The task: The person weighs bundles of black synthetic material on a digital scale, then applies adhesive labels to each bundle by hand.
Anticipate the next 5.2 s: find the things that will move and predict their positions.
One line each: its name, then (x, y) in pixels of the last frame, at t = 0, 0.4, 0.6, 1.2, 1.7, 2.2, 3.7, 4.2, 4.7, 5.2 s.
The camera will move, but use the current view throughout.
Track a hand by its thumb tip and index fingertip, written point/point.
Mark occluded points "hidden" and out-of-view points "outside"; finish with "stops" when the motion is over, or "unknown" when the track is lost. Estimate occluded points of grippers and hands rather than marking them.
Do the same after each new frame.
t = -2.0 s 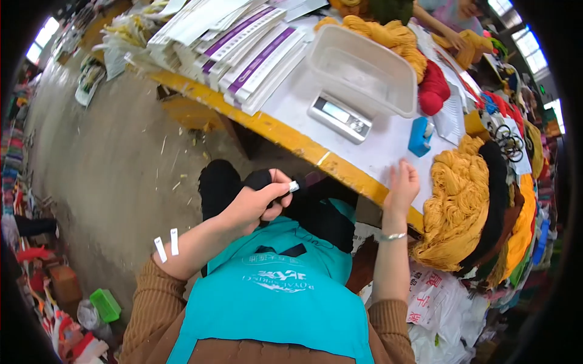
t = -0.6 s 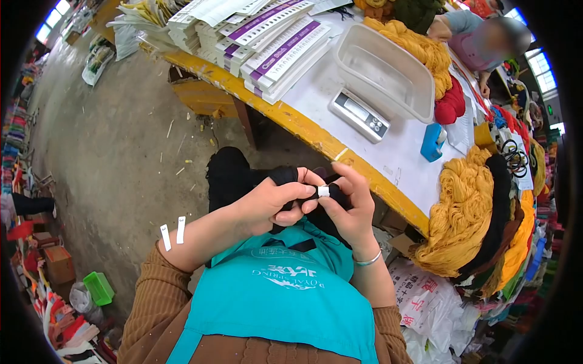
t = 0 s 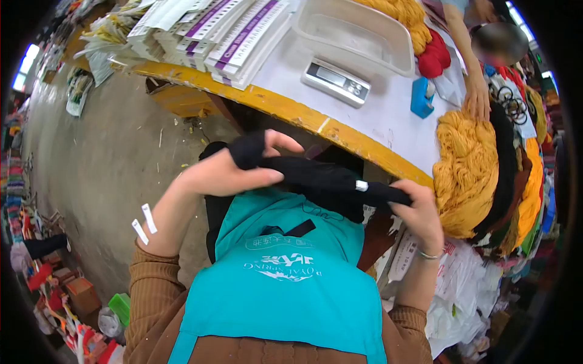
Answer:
black thread bundle: (355, 187) (383, 221) (394, 234) hidden hidden hidden hidden hidden hidden hidden
black thread bundle: (248, 151) (223, 138) (228, 137) (204, 90) outside (350, 33) stops
large black thread bundle: (504, 173) (504, 173) (504, 173) (504, 173) (504, 173) hidden (528, 213) (433, 160) (212, 163) (247, 160)
small white adhesive label: (362, 186) (390, 224) hidden hidden hidden hidden hidden hidden hidden hidden
left hand: (279, 181)/(297, 153) (250, 165)/(267, 145) (256, 143)/(276, 129) (209, 160)/(215, 103) (257, 169)/(274, 134) (264, 181)/(275, 160) (282, 162)/(288, 152) (351, 171)/(399, 107) (219, 134)/(233, 104) (242, 137)/(248, 118)
right hand: (392, 205)/(390, 194) (442, 255)/(443, 249) (424, 253)/(434, 241) (184, 85)/(175, 92) unknown

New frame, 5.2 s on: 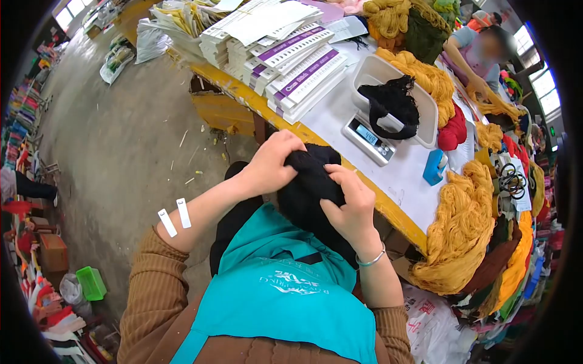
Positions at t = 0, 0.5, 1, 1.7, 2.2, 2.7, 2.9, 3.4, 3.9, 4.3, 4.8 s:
large black thread bundle: (312, 187) (315, 188) (319, 177) (331, 158) (329, 162) (328, 167) (331, 168) (323, 184) (171, 155) (140, 156) (177, 184)
left hand: (291, 166)/(300, 152) (287, 140)/(302, 110) (321, 181)/(344, 184) (320, 113)/(347, 116) (332, 180)/(343, 157) (318, 176)/(330, 168) (323, 185)/(333, 181) (196, 112)/(194, 126) (97, 127)/(100, 128) (113, 117)/(125, 109) (128, 162)/(138, 164)
right hand: (330, 197)/(335, 178) (349, 179)/(347, 152) (369, 161)/(359, 127) (318, 187)/(320, 167) (339, 177)/(339, 168) (345, 175)/(343, 172) (339, 181)/(334, 179) (454, 224)/(450, 228) (511, 293)/(514, 284) unknown

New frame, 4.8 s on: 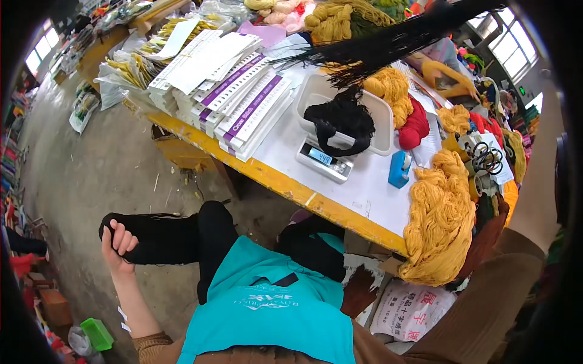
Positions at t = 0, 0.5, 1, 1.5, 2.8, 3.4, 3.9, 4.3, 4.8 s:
large black thread bundle: (150, 238) (153, 230) (168, 222) (182, 213) (201, 213) (151, 234) (135, 267) (139, 280) (157, 260)
left hand: (104, 225)/(112, 226) (122, 231)/(149, 205) (142, 220)/(175, 195) (177, 213)/(211, 200) (225, 214)/(235, 198) (95, 228)/(100, 235) (95, 259)/(98, 259) (102, 269)/(105, 268) (116, 253)/(119, 254)

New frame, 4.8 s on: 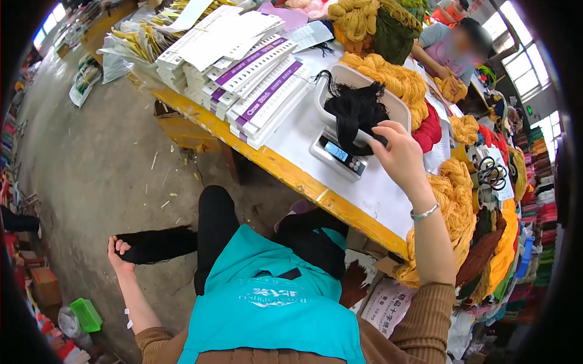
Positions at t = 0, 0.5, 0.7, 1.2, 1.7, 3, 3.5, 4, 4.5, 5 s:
black thread bundle: (356, 112) (356, 112) (357, 113) (410, 86) (428, 93) (268, 266) (290, 221) (288, 207) (278, 211) (284, 211)
large black thread bundle: (153, 246) (153, 228) (154, 230) (154, 233) (137, 244) (197, 222) (250, 244) (247, 246) (240, 224) (245, 252)
small white adhesive label: (127, 311) (127, 311) (127, 311) (127, 311) (127, 311) (196, 265) (311, 255) (303, 239) (310, 226) (297, 251)
left hand: (110, 237)/(113, 239) (115, 217)/(120, 219) (116, 217)/(120, 219) (109, 219)/(115, 223) (79, 256)/(86, 183) (309, 257)/(303, 262) (300, 220)/(297, 234) (296, 220)/(279, 242) (301, 228)/(304, 216) (298, 229)/(287, 240)
right hand: (375, 142)/(377, 135) (361, 163)/(361, 146) (359, 159)/(360, 148) (469, 54)/(458, 37) unknown

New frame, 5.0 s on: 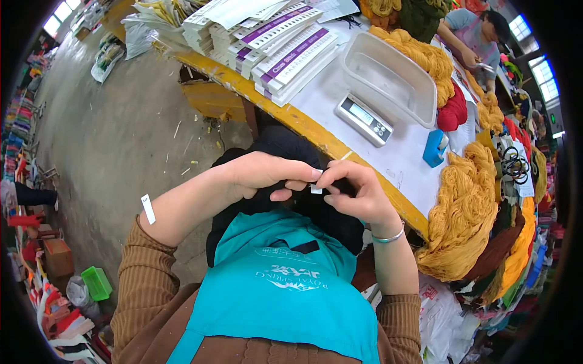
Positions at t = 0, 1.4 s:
black thread bundle: (305, 155) (284, 170)
large black thread bundle: (260, 195) (248, 177)
left hand: (319, 173)/(306, 186) (308, 187)/(309, 194)
right hand: (331, 201)/(322, 188) (309, 196)/(317, 189)

